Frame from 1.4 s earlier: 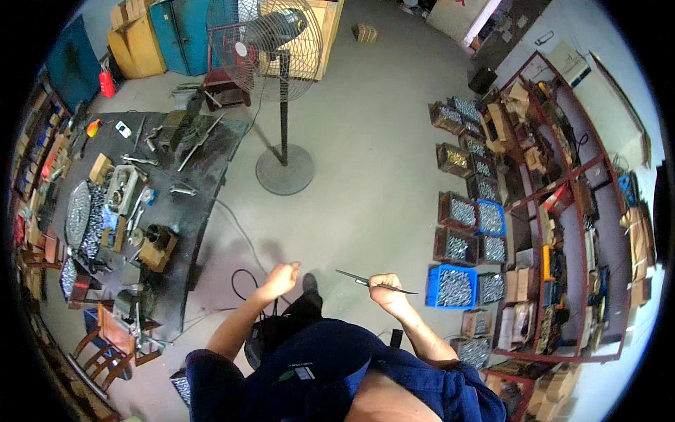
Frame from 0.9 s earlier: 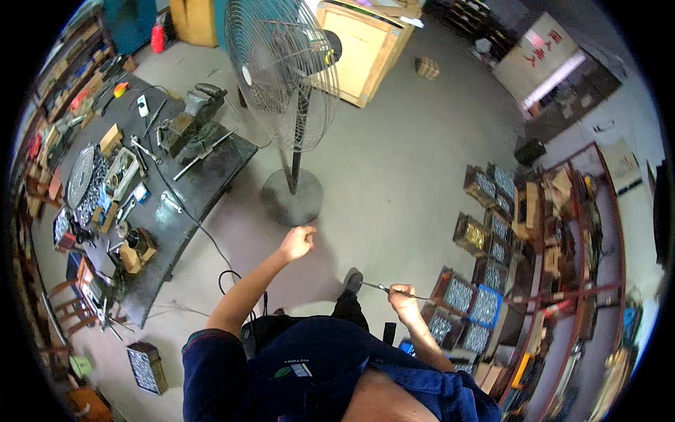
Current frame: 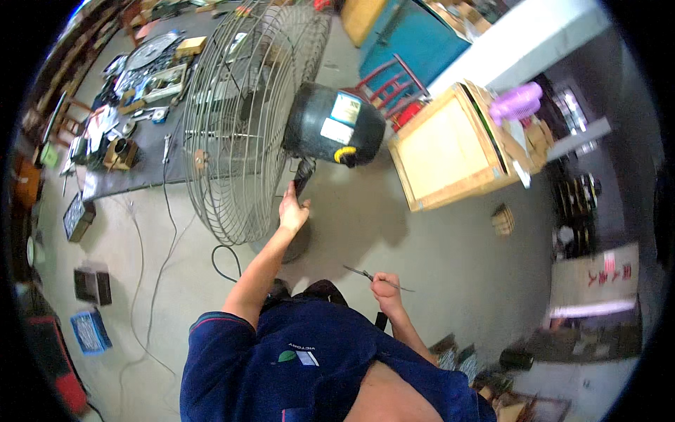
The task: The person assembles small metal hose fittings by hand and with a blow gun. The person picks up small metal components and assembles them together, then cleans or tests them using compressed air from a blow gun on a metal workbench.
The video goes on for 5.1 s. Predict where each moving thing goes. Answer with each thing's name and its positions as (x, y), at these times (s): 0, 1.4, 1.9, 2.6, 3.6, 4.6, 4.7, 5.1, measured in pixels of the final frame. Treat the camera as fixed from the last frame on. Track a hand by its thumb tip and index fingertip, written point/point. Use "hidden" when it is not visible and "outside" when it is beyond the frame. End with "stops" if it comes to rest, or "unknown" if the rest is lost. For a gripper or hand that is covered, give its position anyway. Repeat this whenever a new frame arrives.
thin metal hand file: (379, 279) (401, 189) (401, 187) (398, 191) (292, 311) (80, 270) (76, 260) (53, 214)
left hand: (305, 202)/(290, 181) (289, 190)/(287, 190) (294, 187)/(282, 186) (288, 188)/(284, 189) (267, 364)/(260, 356) (97, 403)/(98, 403) (99, 400)/(100, 400) (72, 334)/(75, 336)
right hand: (373, 286)/(378, 291) (403, 194)/(407, 194) (402, 191)/(407, 192) (397, 197)/(401, 196) (293, 320)/(299, 316) (79, 277)/(81, 277) (76, 270)/(78, 270) (53, 218)/(54, 218)

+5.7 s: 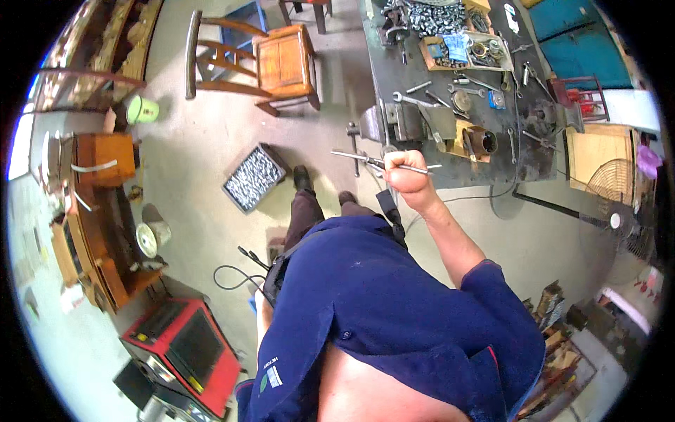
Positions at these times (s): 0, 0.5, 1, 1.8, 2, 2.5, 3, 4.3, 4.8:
thin metal hand file: (382, 162) (386, 126) (409, 85) (381, 0) outside (353, 9) (325, 26) (326, 29) (332, 29)
small metal plug gauge: hidden hidden hidden outside outside (347, 2) (321, 22) (322, 26) (329, 26)
right hand: (386, 175)/(398, 179) (379, 131)/(385, 142) (398, 85)/(400, 93) outside/(372, 2) outside (346, 8)/(351, 13) (318, 27)/(322, 31) (320, 32)/(321, 31) (326, 31)/(326, 31)

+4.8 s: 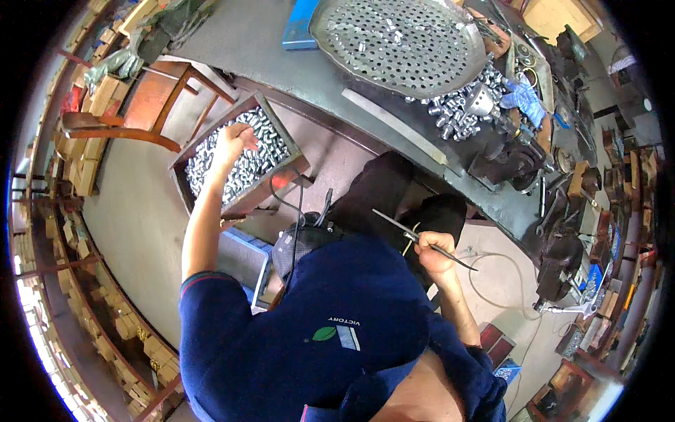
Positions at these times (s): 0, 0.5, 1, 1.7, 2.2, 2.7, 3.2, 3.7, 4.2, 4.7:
thin metal hand file: (425, 241) (427, 225) (422, 201) (406, 192) (431, 193) (427, 216) (541, 322) (560, 314) (515, 286) (441, 244)
small metal plug gauge: (411, 237) (408, 218) (399, 193) (386, 175) (410, 180) (398, 203) hidden hidden hidden hidden
metal air blow gun: (586, 307) (586, 307) (586, 307) (586, 307) (586, 307) (586, 307) (586, 307) (582, 306) (608, 346) (409, 226)
small metal hose fitting: (248, 133) (355, 159) (357, 151) (375, 169) (362, 150) (361, 158) (360, 77) (358, 47) hidden hidden
left hand: (253, 129)/(255, 130) (347, 150)/(360, 152) (350, 144)/(364, 143) (370, 167)/(377, 164) (366, 162)/(369, 149) (360, 166)/(367, 154) (364, 82)/(364, 74) (360, 52)/(364, 44) (353, 44)/(354, 37) (274, 89)/(273, 83)
right hand: (420, 250)/(426, 255) (417, 237)/(428, 239) (408, 216)/(423, 215) (389, 203)/(402, 194) (412, 202)/(427, 209) (405, 229)/(423, 226) (525, 341)/(524, 326) (562, 316)/(556, 317) (587, 349)/(583, 348) (432, 248)/(436, 253)

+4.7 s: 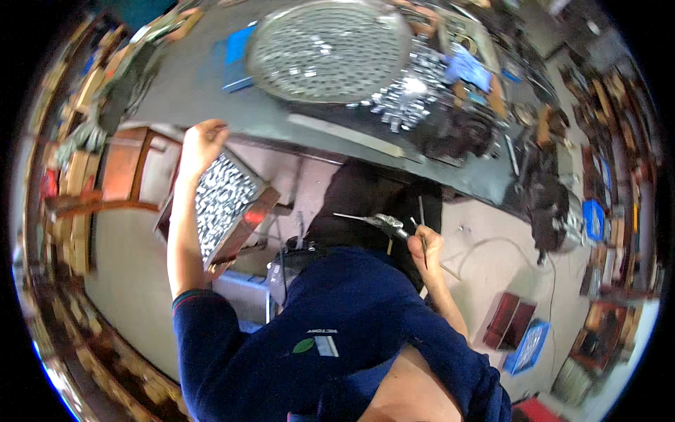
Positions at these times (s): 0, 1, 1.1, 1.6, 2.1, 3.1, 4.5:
thin metal hand file: (423, 232) (418, 229) (418, 229) (422, 226) (400, 221) (375, 213) (422, 211)
small metal plug gauge: hidden hidden hidden hidden hidden (361, 205) (406, 207)
metal air blow gun: (387, 224) (373, 214) stops
small metal hose fitting: hidden hidden hidden (218, 175) (242, 166) (350, 200) (324, 85)
left hand: (227, 132)/(226, 125) (228, 174)/(219, 168) (228, 175)/(219, 170) (222, 181)/(222, 177) (247, 165)/(248, 159) (351, 204)/(355, 196) (331, 93)/(326, 83)
right hand: (415, 238)/(421, 243) (404, 230)/(415, 237) (405, 231)/(415, 237) (412, 226)/(417, 234) (388, 237)/(403, 235) (363, 230)/(378, 222) (415, 228)/(431, 230)

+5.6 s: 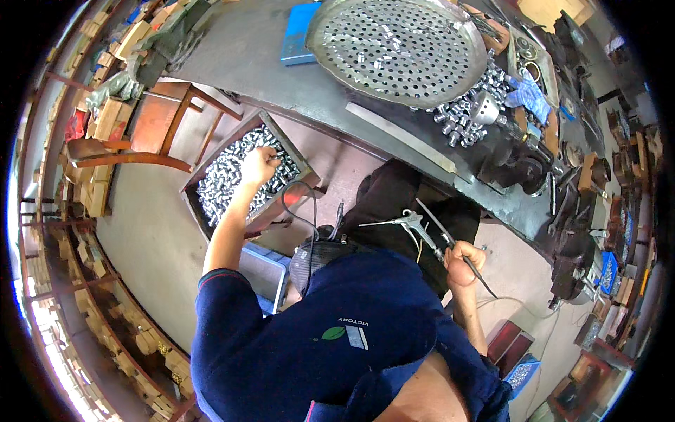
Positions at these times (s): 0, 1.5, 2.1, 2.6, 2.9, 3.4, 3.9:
thin metal hand file: (457, 248) (426, 231) (436, 229) (430, 241) (430, 228) (445, 229) (442, 228)
small metal plug gauge: hidden (409, 217) (418, 214) (406, 227) (404, 212) (428, 217) (428, 219)
small metal hose fitting: (273, 158) (397, 211) (390, 189) (375, 181) (384, 181) (390, 63) hidden
left hand: (280, 160)/(274, 154) (398, 207)/(403, 208) (391, 198)/(397, 188) (372, 187)/(381, 177) (379, 184)/(390, 174) (393, 71)/(393, 59) (252, 126)/(259, 112)
right hand: (447, 255)/(459, 264) (407, 249)/(425, 240) (415, 243)/(437, 239) (413, 259)/(430, 249) (413, 237)/(431, 234) (435, 246)/(450, 246) (438, 242)/(451, 246)

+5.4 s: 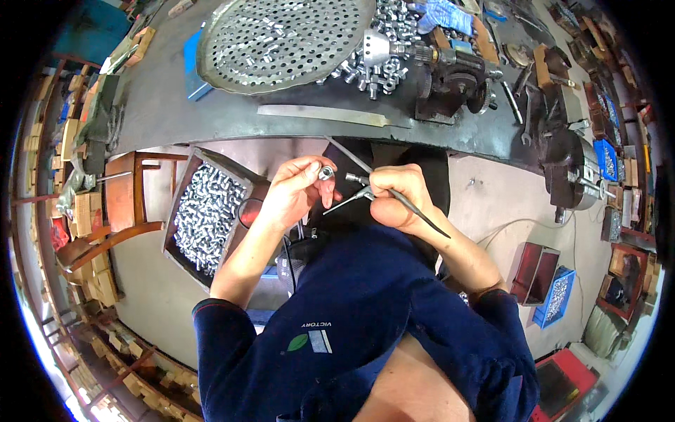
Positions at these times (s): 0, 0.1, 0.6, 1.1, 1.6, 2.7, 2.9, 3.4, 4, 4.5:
thin metal hand file: (388, 188) (384, 186) (377, 185) (388, 206) (387, 185) (394, 189) (394, 192) (378, 194) (377, 197) (397, 198)
small metal plug gauge: (358, 178) (354, 176) (356, 176) (361, 203) (358, 177) (375, 186) (375, 188) (354, 192) (355, 188) (374, 198)
small metal hose fitting: (326, 173) (330, 176) (344, 172) (313, 159) (327, 142) hidden hidden hidden hidden hidden
small metal hose fitting: hidden hidden hidden hidden hidden hidden (223, 182) (294, 168) (343, 184) (313, 162)
left hand: (314, 165)/(330, 165) (320, 166)/(337, 171) (345, 177)/(350, 167) (315, 165)/(317, 153) (327, 148)/(329, 136) (224, 184)/(219, 179) (225, 182)/(220, 178) (281, 170)/(293, 161) (343, 187)/(349, 178) (319, 167)/(319, 158)
right hand: (367, 211)/(394, 194) (364, 210)/(389, 193) (362, 204)/(380, 192) (377, 232)/(402, 216) (371, 205)/(394, 194) (387, 211)/(405, 203) (385, 213)/(405, 205) (364, 219)/(390, 204) (362, 216)/(380, 203) (387, 225)/(410, 212)

